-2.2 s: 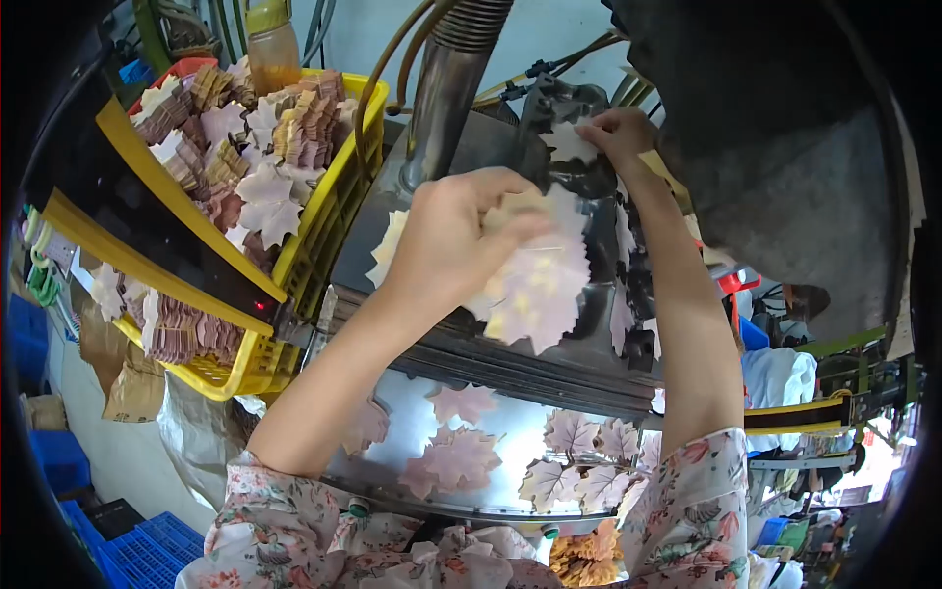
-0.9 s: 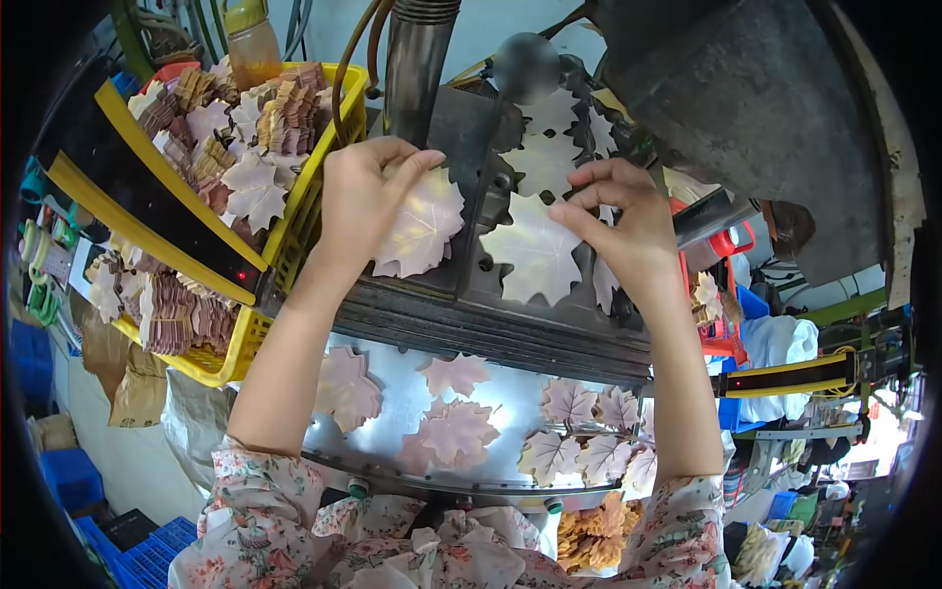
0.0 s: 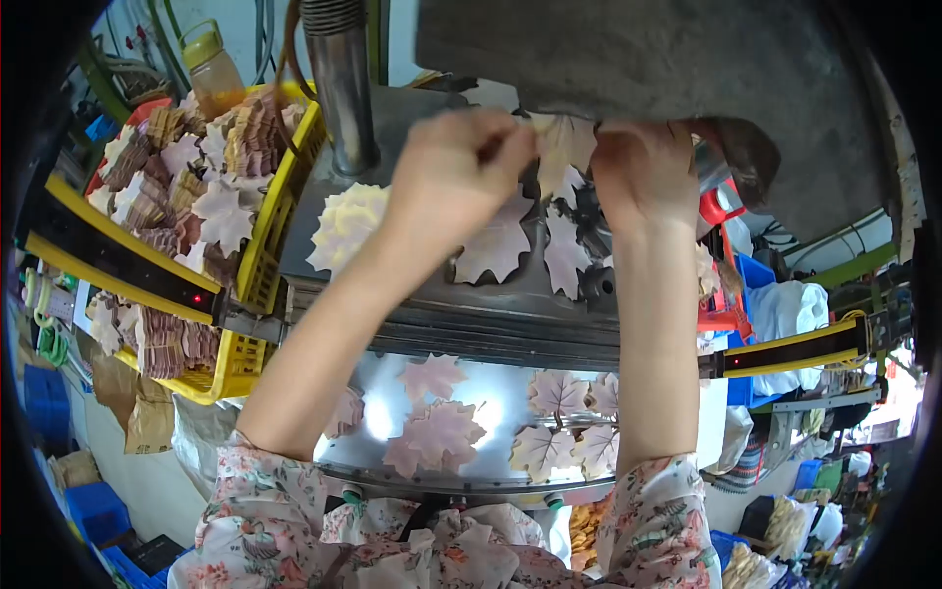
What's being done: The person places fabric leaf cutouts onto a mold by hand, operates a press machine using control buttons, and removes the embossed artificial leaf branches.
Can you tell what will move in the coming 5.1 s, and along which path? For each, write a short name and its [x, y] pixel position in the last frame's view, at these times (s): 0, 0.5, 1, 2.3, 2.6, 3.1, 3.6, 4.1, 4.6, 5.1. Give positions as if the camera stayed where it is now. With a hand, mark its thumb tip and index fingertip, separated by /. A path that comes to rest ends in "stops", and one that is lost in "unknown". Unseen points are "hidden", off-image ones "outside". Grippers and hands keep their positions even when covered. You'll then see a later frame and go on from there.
embossed maple leaf branch: [565, 150] [503, 421] [495, 441] [535, 463] [615, 432] [586, 424] stops
small pink fabric leaf: [434, 377] [434, 377] [434, 377] [434, 377] [434, 377] [434, 377] [440, 370] [429, 410] [455, 416] [526, 413]
pink fabric leaf: hidden hidden hidden hidden hidden [457, 433] [458, 418] [462, 427] [467, 418] [540, 417]
pink fabric leaf: hidden hidden hidden hidden hidden hidden hidden [454, 432] [452, 429] [434, 428]
left hand: [521, 127]/[516, 158] [430, 427]/[485, 384] [348, 495]/[338, 497] [476, 465]/[485, 451] [582, 451]/[585, 437] [433, 433]/[427, 414] [431, 403]/[433, 385] [437, 424]/[432, 405] [431, 426]/[432, 412] [423, 419]/[420, 413]
right hand: [624, 115]/[634, 69] [552, 491]/[530, 476] [554, 507]/[551, 505] [618, 496]/[622, 488] [681, 448]/[687, 435] [545, 470]/[549, 452] [465, 422]/[468, 410] [494, 422]/[492, 410] [488, 412]/[489, 398] [564, 414]/[565, 404]

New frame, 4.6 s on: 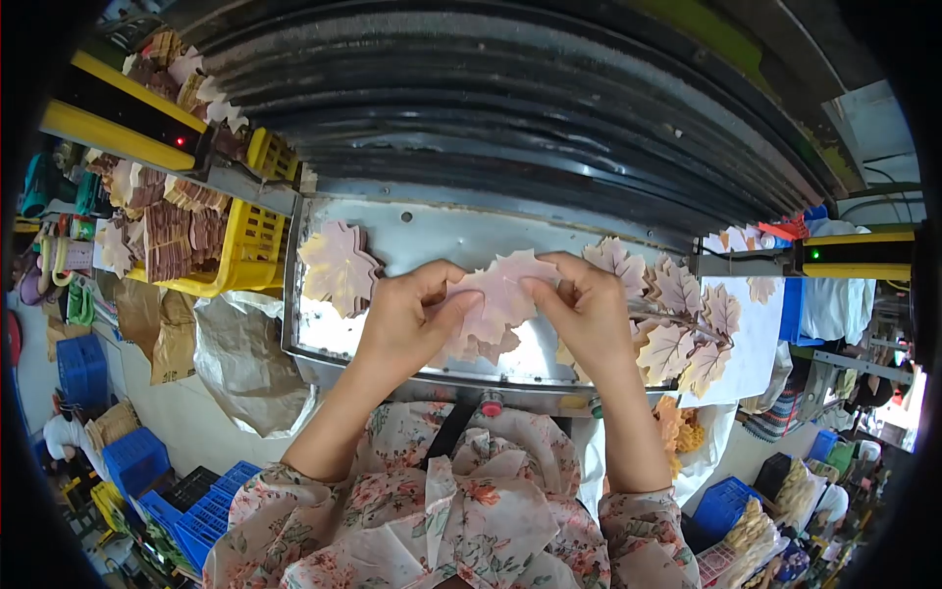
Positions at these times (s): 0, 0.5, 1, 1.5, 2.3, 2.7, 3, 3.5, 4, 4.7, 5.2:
small pink fabric leaf: [493, 292] [582, 285] [621, 9] hidden hidden hidden hidden hidden hidden outside outside
pink fabric leaf: [508, 290] [600, 283] [628, 6] [614, 11] stops
pink fabric leaf: [489, 306] [465, 296] [635, 80] [624, 71] stops
small yellowish fabric leaf: hidden hidden hidden hidden [464, 17] [504, 18] [509, 14] outside stops
medium yellowish fabric leaf: hidden hidden hidden hidden [472, 6] [499, 4] [490, 12] outside outside outside outside
large yellow-pink fabric leaf: hidden hidden hidden hidden [476, 24] [498, 30] [491, 37] [496, 40] [521, 41] [527, 51] [527, 30]
left hand: [463, 301]/[465, 283] [451, 280]/[448, 273] [632, 56]/[606, 36] outside [443, 7]/outside [489, 8]/outside [476, 2]/outside outside/[469, 4] outside/[491, 2] [398, 3]/[377, 6] [510, 106]/[506, 53]
right hand: [533, 281]/[535, 265] [628, 283]/[630, 271] [650, 13]/[655, 5] outside [675, 110]/[660, 68] [562, 7]/outside outside outside outside [536, 24]/[561, 8] outside

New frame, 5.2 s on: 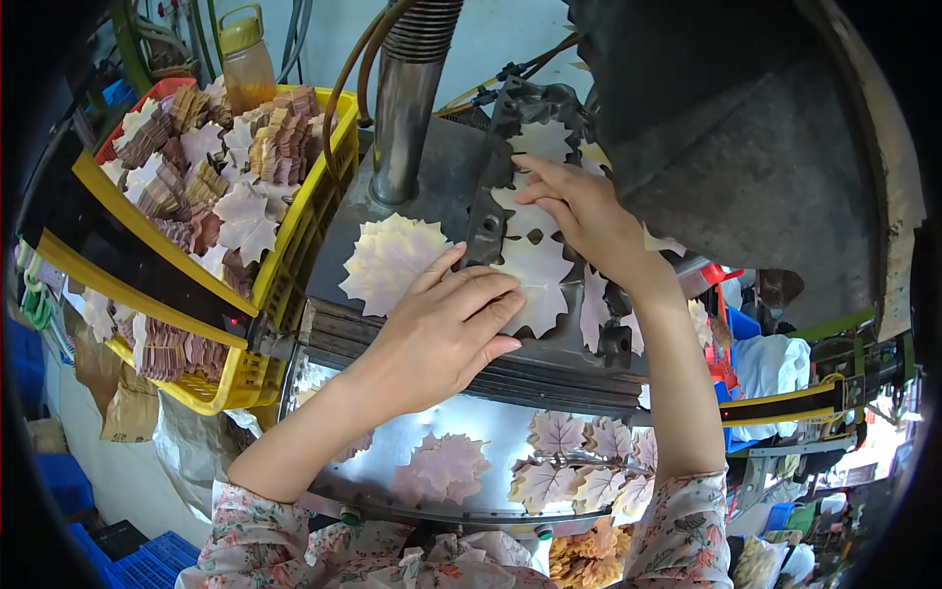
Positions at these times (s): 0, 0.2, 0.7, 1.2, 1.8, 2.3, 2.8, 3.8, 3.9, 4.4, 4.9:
embossed maple leaf branch: hidden hidden [624, 240] [511, 432] [483, 481] [482, 480] [514, 499] [591, 465] stops
large yellow-pink fabric leaf: [531, 280] [533, 283] [545, 312] [545, 312] hidden hidden hidden hidden hidden hidden hidden
left hand: [509, 348]/[513, 301] [514, 342]/[515, 295] [577, 208]/[577, 196] [465, 402]/[531, 354] [342, 513]/[333, 516] [343, 512]/[333, 516] [479, 478]/[488, 467] [430, 482]/[421, 463] [436, 481]/[429, 460] [440, 488]/[443, 476] [439, 489]/[439, 460]
right hand: [563, 197]/[556, 168] [579, 205]/[568, 174] [726, 202]/[696, 164] [568, 498]/[565, 488] [541, 534]/[556, 544] [540, 535]/[560, 550] [558, 535]/[560, 530] [534, 508]/[545, 495] [496, 490]/[511, 478] [470, 482]/[482, 475] [492, 496]/[488, 481]

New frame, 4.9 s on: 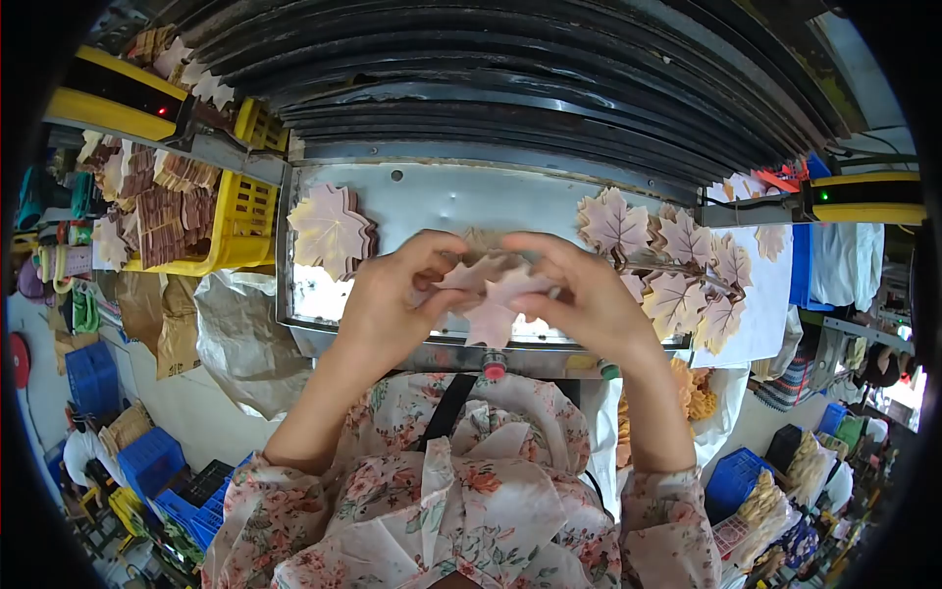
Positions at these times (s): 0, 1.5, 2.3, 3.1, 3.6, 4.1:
pink fabric leaf: [474, 280] [452, 262] [611, 13] stops
pink fabric leaf: [497, 302] [540, 281] outside stops
small yellowish fabric leaf: hidden hidden hidden [376, 7] outside outside
medium yellowish fabric leaf: hidden hidden hidden [377, 14] outside outside
large yellow-pink fabric leaf: hidden hidden hidden [374, 13] outside outside
left hand: [456, 297]/[450, 251] [439, 266]/[435, 246] outside [351, 14]/outside outside outside
right hand: [524, 298]/[518, 277] [568, 275]/[565, 257] outside outside outside outside

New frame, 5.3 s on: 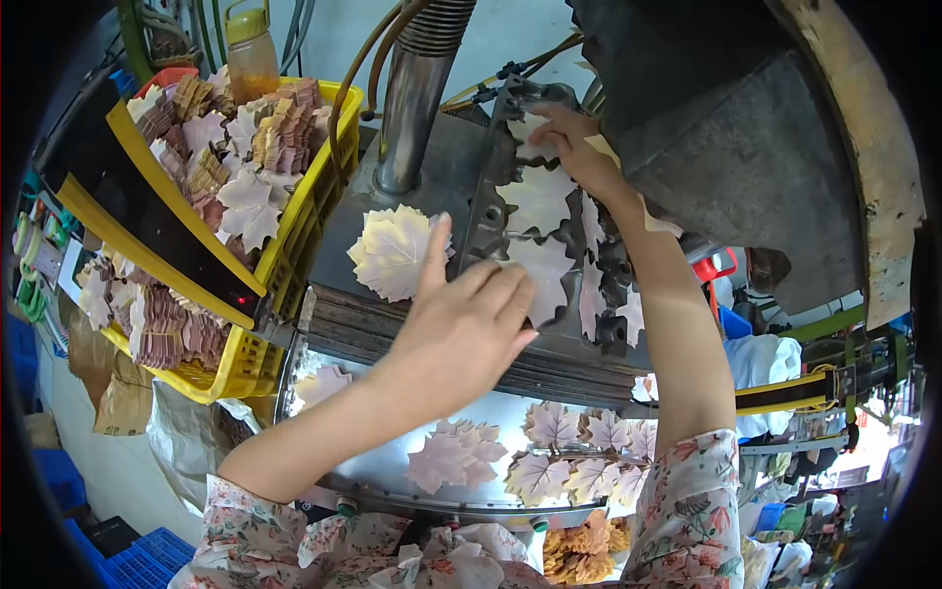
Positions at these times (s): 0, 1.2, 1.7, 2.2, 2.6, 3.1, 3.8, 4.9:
embossed maple leaf branch: hidden hidden [618, 212] [496, 475] [449, 477] [448, 482] [528, 504] [576, 452]
left hand: [523, 337]/[522, 283] [541, 310]/[526, 267] [581, 184]/[583, 189] [427, 529]/[420, 493] [340, 504]/[328, 505] [344, 507]/[329, 509] [490, 511]/[497, 500] [431, 469]/[427, 450]
right hand: [568, 137]/[559, 113] [617, 213]/[613, 193] [724, 188]/[713, 180] [558, 501]/[549, 506] [539, 525]/[535, 526] [538, 528]/[532, 528] [615, 515]/[618, 504] [627, 476]/[625, 453]

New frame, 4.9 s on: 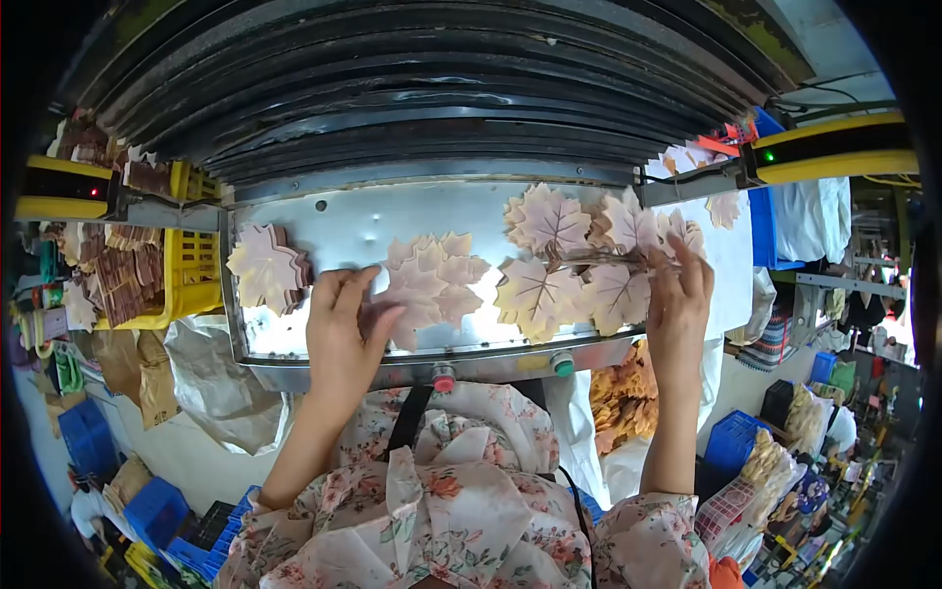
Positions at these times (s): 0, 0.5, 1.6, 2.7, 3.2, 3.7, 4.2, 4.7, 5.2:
pink fabric leaf: [417, 287] hidden [399, 289] [492, 8] stops
pink fabric leaf: hidden hidden [414, 281] outside outside stops
small yellowish fabric leaf: hidden hidden hidden [248, 51] [248, 51] [260, 40] outside outside outside
bunch of yellow-pink fabric leaves: hidden hidden hidden [249, 59] [249, 59] [269, 49] [319, 3] [287, 22] [291, 4]
left hand: [386, 311]/[371, 285] [372, 305]/[363, 289] [373, 281]/[378, 278] outside outside [260, 45]/[244, 34] outside outside outside
right hand: [665, 288]/[654, 252] [437, 330]/[443, 290] [425, 295]/[432, 269] outside outside outside outside outside outside

